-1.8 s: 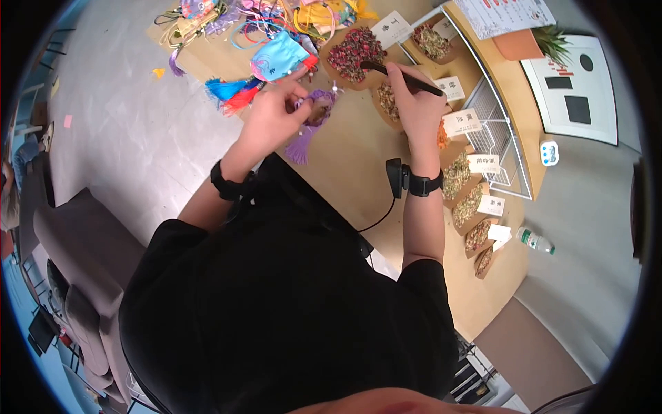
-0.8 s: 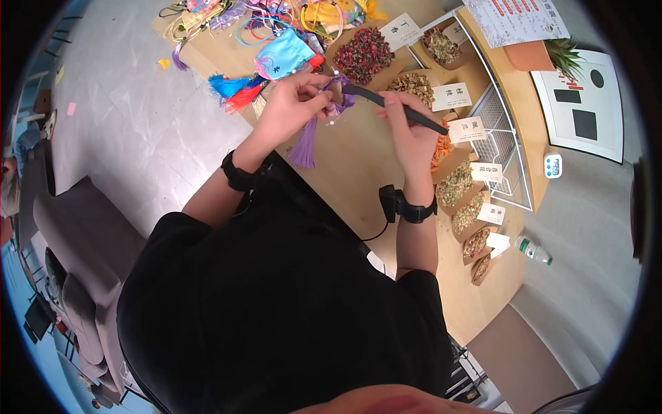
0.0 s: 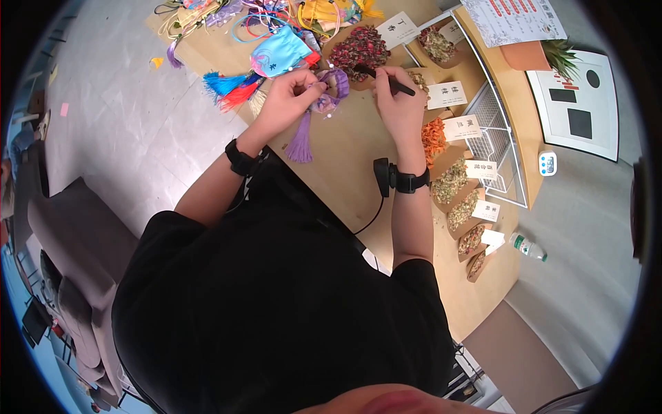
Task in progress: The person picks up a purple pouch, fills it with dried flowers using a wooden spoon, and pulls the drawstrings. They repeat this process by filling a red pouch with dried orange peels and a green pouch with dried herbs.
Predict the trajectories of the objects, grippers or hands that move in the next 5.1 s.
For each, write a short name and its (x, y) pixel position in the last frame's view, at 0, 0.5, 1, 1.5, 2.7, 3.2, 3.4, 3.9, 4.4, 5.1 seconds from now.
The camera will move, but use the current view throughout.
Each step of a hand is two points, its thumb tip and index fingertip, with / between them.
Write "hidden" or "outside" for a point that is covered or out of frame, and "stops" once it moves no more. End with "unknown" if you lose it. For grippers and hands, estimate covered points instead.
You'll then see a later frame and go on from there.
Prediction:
dark wooden spoon: (386, 80) (410, 78) (397, 61) (398, 60) (399, 95) (393, 79) (398, 82) (386, 65) (394, 88) (402, 77)
right hand: (380, 74)/(380, 73) (409, 70)/(405, 68) (392, 53)/(392, 56) (392, 52)/(393, 54) (396, 84)/(395, 82) (388, 70)/(390, 72) (395, 73)/(394, 74) (380, 56)/(383, 58) (393, 77)/(389, 75) (400, 68)/(398, 69)

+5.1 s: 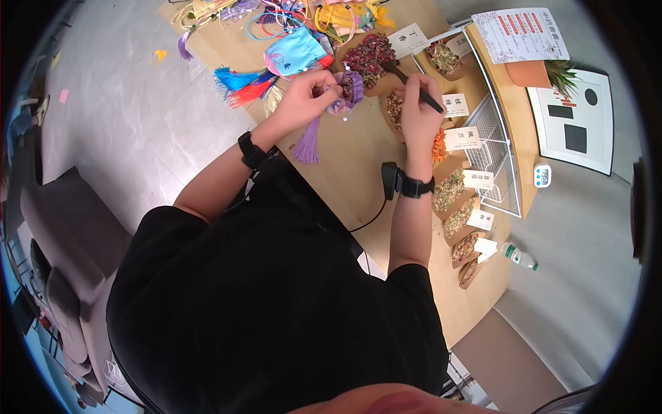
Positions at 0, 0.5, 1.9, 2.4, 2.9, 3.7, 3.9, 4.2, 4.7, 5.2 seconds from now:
dark wooden spoon: (413, 87) (400, 80) (415, 84) (410, 68) (404, 106) (415, 96) (415, 104) (400, 69) (409, 105) (393, 61)
right hand: (411, 79)/(409, 79) (397, 71)/(394, 75) (417, 75)/(412, 76) (406, 58)/(405, 61) (407, 94)/(405, 95) (415, 85)/(411, 87) (416, 93)/(410, 95) (395, 60)/(395, 64) (411, 95)/(406, 96) (391, 54)/(391, 59)

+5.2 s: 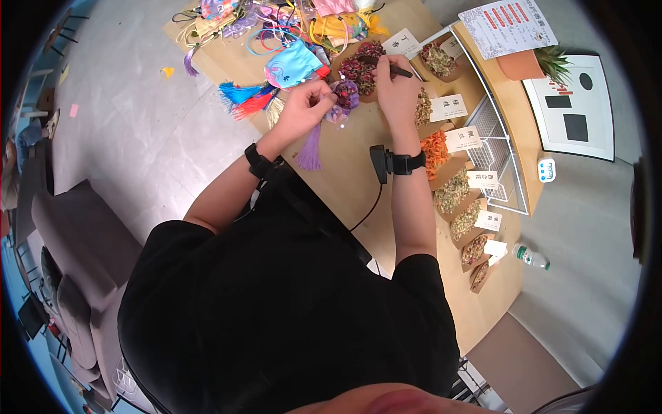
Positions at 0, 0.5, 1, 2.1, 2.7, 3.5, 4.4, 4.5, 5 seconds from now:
dark wooden spoon: (386, 66) (393, 107) (370, 117) (391, 88) (394, 79) (415, 85) (410, 79) (401, 74) (398, 109)
right hand: (383, 60)/(384, 65) (389, 97)/(388, 99) (366, 110)/(368, 110) (387, 80)/(386, 81) (388, 72)/(387, 74) (414, 79)/(409, 79) (405, 71)/(402, 73) (398, 67)/(396, 70) (397, 100)/(392, 99)

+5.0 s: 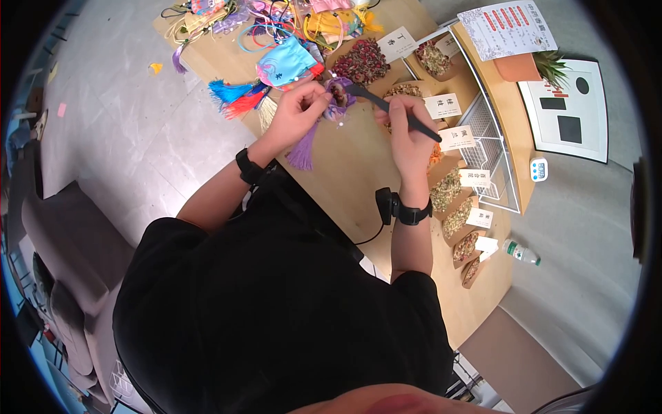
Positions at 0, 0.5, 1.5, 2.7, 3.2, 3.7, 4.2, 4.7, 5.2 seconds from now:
dark wooden spoon: (395, 111) (378, 73) (383, 84) (414, 93) (406, 90) (407, 83) (394, 82) (411, 88) (406, 87)
right hand: (395, 102)/(389, 100) (372, 64)/(368, 68) (379, 79)/(380, 81) (413, 84)/(407, 84) (406, 82)/(399, 84) (405, 75)/(401, 79) (393, 75)/(389, 76) (411, 80)/(406, 82) (405, 78)/(402, 79)

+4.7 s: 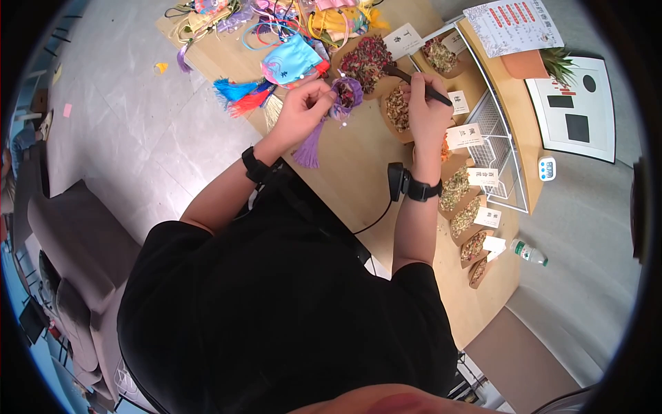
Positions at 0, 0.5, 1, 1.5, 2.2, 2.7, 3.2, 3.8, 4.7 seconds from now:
dark wooden spoon: (418, 85) (413, 84) (407, 81) (415, 101) (414, 96) (381, 72) (394, 77) (382, 75) (379, 80)
right hand: (418, 77)/(413, 79) (412, 75)/(409, 76) (404, 74)/(405, 78) (419, 89)/(412, 90) (411, 86)/(405, 86) (375, 67)/(376, 68) (393, 70)/(389, 70) (378, 69)/(379, 72) (375, 73)/(376, 73)

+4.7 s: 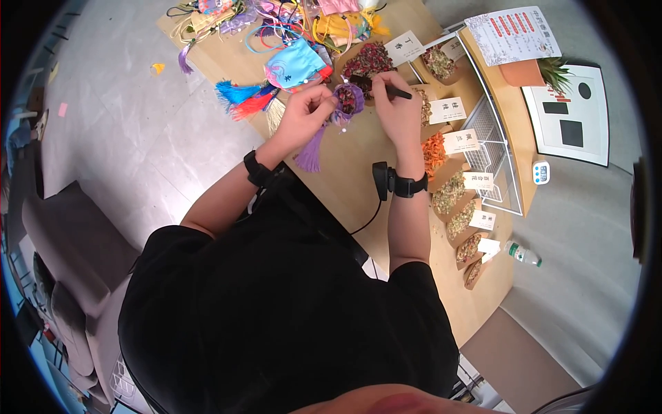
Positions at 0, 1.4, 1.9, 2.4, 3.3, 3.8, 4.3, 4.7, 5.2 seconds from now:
dark wooden spoon: (382, 87) (408, 97) (389, 81) (405, 95) (406, 113) (398, 90) (412, 114) (397, 94) (412, 97)
right hand: (378, 80)/(379, 79) (405, 88)/(400, 90) (386, 75)/(384, 76) (403, 85)/(397, 86) (402, 99)/(398, 99) (396, 83)/(394, 84) (413, 101)/(406, 102) (395, 87)/(393, 90) (409, 90)/(406, 93)

